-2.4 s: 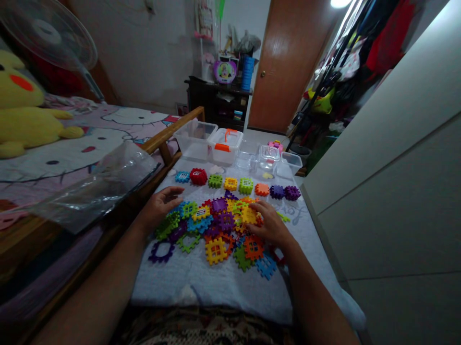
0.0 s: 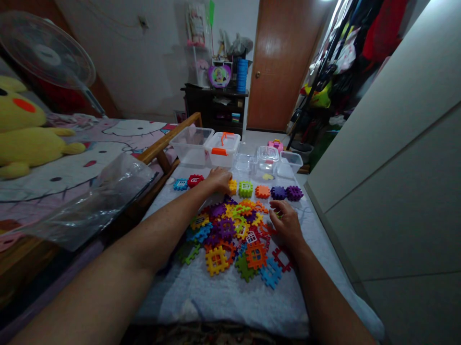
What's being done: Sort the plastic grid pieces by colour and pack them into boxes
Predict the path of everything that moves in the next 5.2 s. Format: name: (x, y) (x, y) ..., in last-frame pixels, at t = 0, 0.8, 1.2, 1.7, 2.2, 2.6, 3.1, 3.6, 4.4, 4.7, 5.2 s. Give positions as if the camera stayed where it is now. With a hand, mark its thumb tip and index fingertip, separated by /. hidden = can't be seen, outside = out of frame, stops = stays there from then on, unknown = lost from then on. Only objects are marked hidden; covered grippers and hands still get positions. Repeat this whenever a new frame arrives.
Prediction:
orange window grid piece: (256, 255) (256, 255) (256, 255) (256, 255) (261, 257) (262, 257) (250, 230) (247, 230) (266, 217) stops
orange frame grid piece: (260, 208) (256, 208) (252, 214) (264, 211) (264, 214) (264, 216) (264, 218) hidden hidden hidden hidden
left hand: (230, 195)/(230, 182) (245, 216)/(244, 212) (245, 217)/(253, 206) (250, 213)/(259, 206) (255, 283)/(263, 264) (260, 264)/(261, 265) (247, 226)/(252, 217) (196, 205)/(194, 201) (187, 204)/(187, 199) stops
right hand: (271, 211)/(269, 206) (268, 220)/(260, 219) (268, 218)/(262, 211) (264, 215)/(260, 205) (266, 214)/(264, 211) (259, 219)/(259, 214) (267, 218)/(260, 213) (250, 240)/(242, 221) (264, 226)/(264, 209) stops

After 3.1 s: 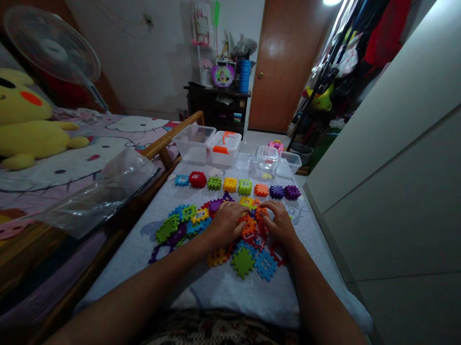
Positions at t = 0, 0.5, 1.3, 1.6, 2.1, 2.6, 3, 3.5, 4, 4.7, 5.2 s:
orange window grid piece: (248, 226) (246, 225) (264, 214) (264, 215) (263, 214) (264, 214) (263, 214) (269, 210) (266, 189) stops
left hand: (246, 222)/(250, 214) (197, 200)/(195, 197) (188, 199)/(188, 194) stops
right hand: (265, 215)/(258, 210) (248, 235)/(240, 217) (261, 223)/(262, 207) (261, 220)/(262, 205) (261, 221)/(260, 206) (260, 221)/(258, 203) (260, 221)/(259, 205) (265, 217)/(264, 197) (263, 194)/(263, 179) (260, 195)/(258, 180) (251, 206)/(247, 205)

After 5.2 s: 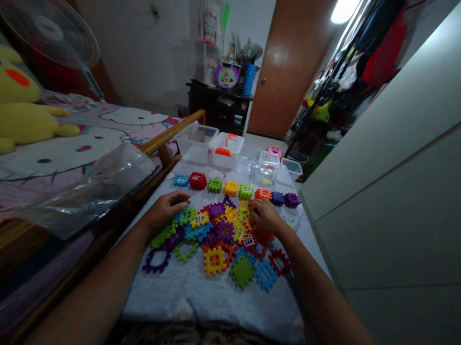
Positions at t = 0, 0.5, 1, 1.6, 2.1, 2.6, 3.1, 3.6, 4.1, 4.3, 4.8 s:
dark blue grid piece: (260, 215) (261, 215) (262, 216) (263, 217) (264, 219) (282, 198) (280, 195) (279, 195) hidden hidden hidden
right hand: (252, 212)/(248, 211) (268, 216)/(263, 207) (264, 223)/(262, 214) (269, 215)/(265, 211) (264, 227)/(260, 211) (283, 205)/(280, 193) (281, 202)/(277, 190) (279, 201)/(277, 187) (264, 202)/(264, 185) stops

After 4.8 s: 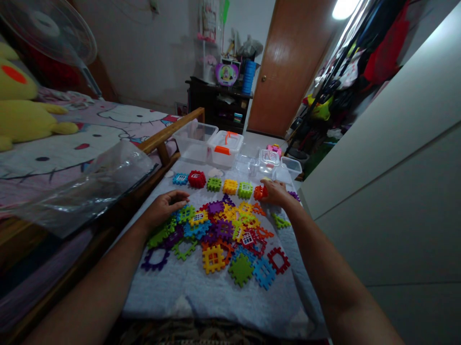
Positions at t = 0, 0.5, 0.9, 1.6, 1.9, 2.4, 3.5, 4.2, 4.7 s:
yellow piece with white window: (199, 218) (199, 218) (199, 218) (199, 218) (199, 218) (199, 218) hidden (198, 219) (216, 209)
solid purple grid piece: (215, 207) (215, 207) (215, 207) (215, 207) (215, 207) (215, 207) (214, 203) (203, 209) hidden
left hand: (188, 203)/(188, 197) (190, 203)/(189, 198) (190, 203)/(189, 197) (189, 202)/(188, 197) (189, 203)/(188, 197) (189, 203)/(189, 197) (217, 209)/(219, 199) (207, 200)/(196, 213) (216, 210)/(213, 204)
right hand: (261, 199)/(261, 183) (278, 207)/(274, 205) (264, 216)/(260, 214) (269, 217)/(264, 216) (257, 214)/(252, 210) (253, 215)/(249, 207) (241, 232)/(244, 216) (249, 229)/(244, 217) (249, 230)/(243, 215)

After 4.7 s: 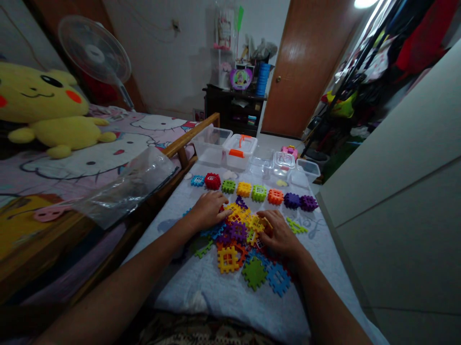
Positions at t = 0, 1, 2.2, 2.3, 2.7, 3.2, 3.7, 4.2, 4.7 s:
yellow piece with white window: (230, 211) (251, 228) (254, 223) (254, 222) (254, 222) (252, 223) stops
left hand: (230, 211)/(228, 205) (246, 233)/(257, 218) (260, 215)/(257, 220) (259, 217)/(260, 213) (251, 220)/(259, 213) (251, 215)/(257, 215) (251, 231)/(252, 222) (252, 229)/(255, 216) (249, 232)/(255, 219)
right hand: (263, 233)/(256, 217) (258, 235)/(255, 205) (262, 220)/(259, 220) (263, 219)/(262, 222) (264, 219)/(263, 222) (269, 217)/(268, 220) stops

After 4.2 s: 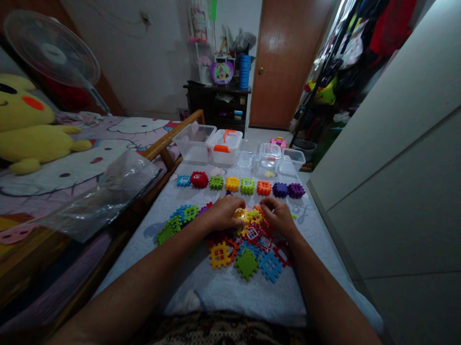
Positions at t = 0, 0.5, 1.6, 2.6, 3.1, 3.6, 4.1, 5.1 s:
yellow piece with white window: (241, 216) (240, 216) (232, 181) stops
purple lattice grid piece: hidden hidden (228, 226) (228, 226) (228, 226) (228, 226) (228, 226) (254, 212)
left hand: (242, 222)/(244, 210) (240, 225)/(245, 212) (230, 185)/(234, 174) (229, 191)/(234, 190) (231, 207)/(238, 205) (222, 207)/(230, 204) (227, 237)/(234, 217) (209, 235)/(221, 218)
right hand: (263, 206)/(261, 209) (261, 207)/(260, 210) (262, 208)/(260, 210) (261, 208)/(260, 210) (260, 210)/(257, 211) (260, 211)/(257, 211) (259, 212)/(256, 211) (257, 221)/(252, 206)

